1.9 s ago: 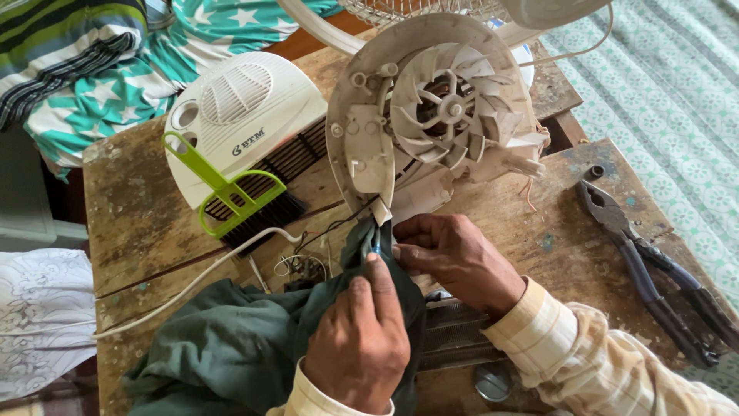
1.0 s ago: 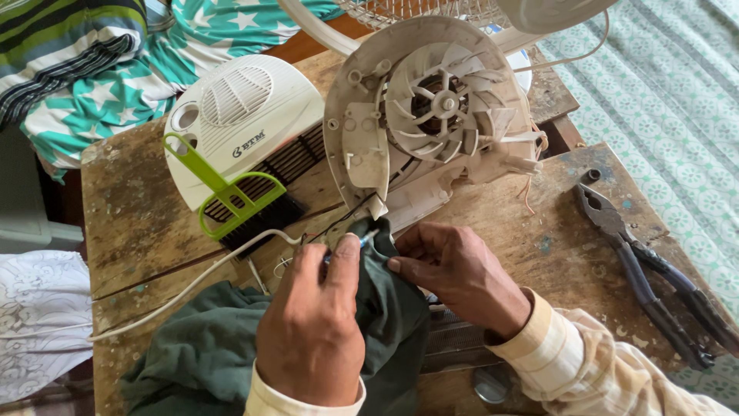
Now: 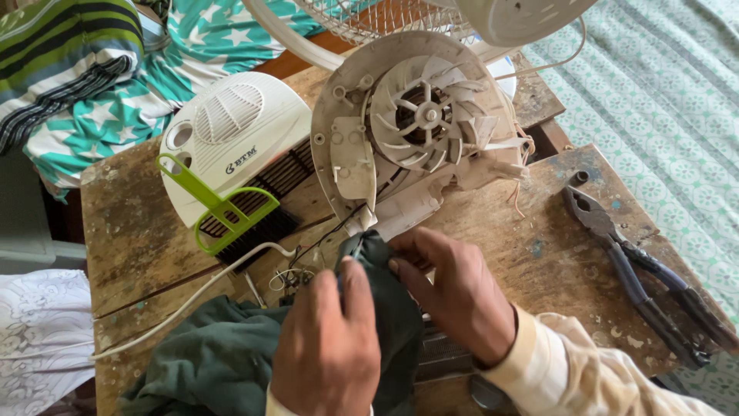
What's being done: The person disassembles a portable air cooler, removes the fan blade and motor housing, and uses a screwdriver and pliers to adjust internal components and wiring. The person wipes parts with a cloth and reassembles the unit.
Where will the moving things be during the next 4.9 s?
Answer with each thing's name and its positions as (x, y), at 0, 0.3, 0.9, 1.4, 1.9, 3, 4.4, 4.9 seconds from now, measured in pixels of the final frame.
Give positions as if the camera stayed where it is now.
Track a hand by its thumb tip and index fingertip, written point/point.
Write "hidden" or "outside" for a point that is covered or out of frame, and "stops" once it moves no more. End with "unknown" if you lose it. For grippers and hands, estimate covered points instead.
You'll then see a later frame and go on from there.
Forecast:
small blue-handled screwdriver: (351, 255) (335, 319) (356, 319) (372, 275) (381, 260) hidden hidden (298, 247)
dark green cloth: (254, 350) (267, 327) (286, 339) (294, 330) (287, 333) (402, 316) (403, 328) (407, 324)
left hand: (350, 290)/(342, 262) (316, 349)/(316, 309) (353, 357)/(329, 329) (381, 326)/(361, 290) (387, 281)/(374, 259) (358, 249)/(348, 250) (366, 234)/(354, 228) (298, 265)/(280, 243)
right hand: (392, 269)/(387, 255) (419, 334)/(401, 331) (442, 239)/(429, 240) (430, 203)/(418, 206) (421, 221)/(402, 212) (473, 197)/(484, 162) (491, 197)/(487, 163) (486, 197)/(488, 161)

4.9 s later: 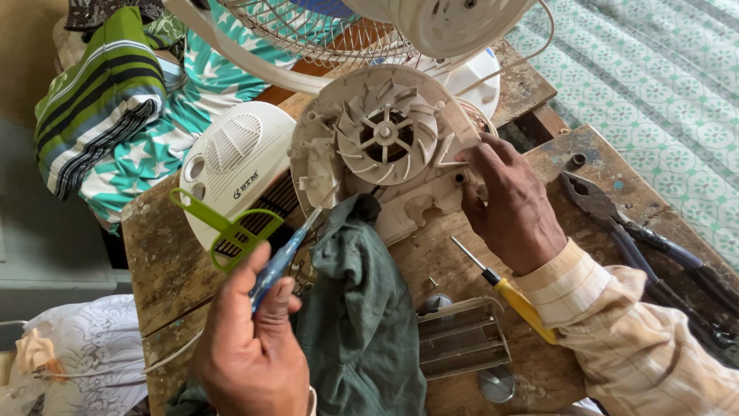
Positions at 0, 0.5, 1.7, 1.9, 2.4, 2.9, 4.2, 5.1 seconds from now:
small blue-handled screwdriver: (281, 259) (340, 257) (344, 277) (341, 251) (343, 243) stops
left hand: (280, 275)/(265, 257) (350, 267)/(334, 259) (348, 296)/(331, 277) (346, 276)/(333, 261) (345, 256)/(339, 238) (351, 263)/(343, 243) (351, 264)/(339, 241) (351, 268)/(342, 247)

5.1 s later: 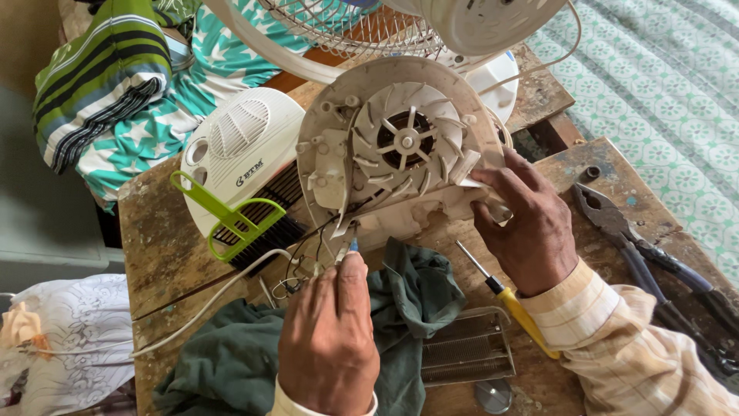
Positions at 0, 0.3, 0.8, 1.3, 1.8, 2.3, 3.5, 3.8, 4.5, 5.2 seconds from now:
small blue-handled screwdriver: (353, 245) (352, 237) (351, 222) hidden hidden hidden hidden (353, 199) hidden hidden
left hand: (356, 274)/(348, 251) (346, 246)/(342, 237) (352, 251)/(340, 231) (355, 222)/(349, 215) (340, 188)/(341, 187) (359, 201)/(355, 203) (361, 228)/(349, 204) (359, 228)/(347, 206) (360, 224)/(347, 202) (357, 221)/(347, 197)

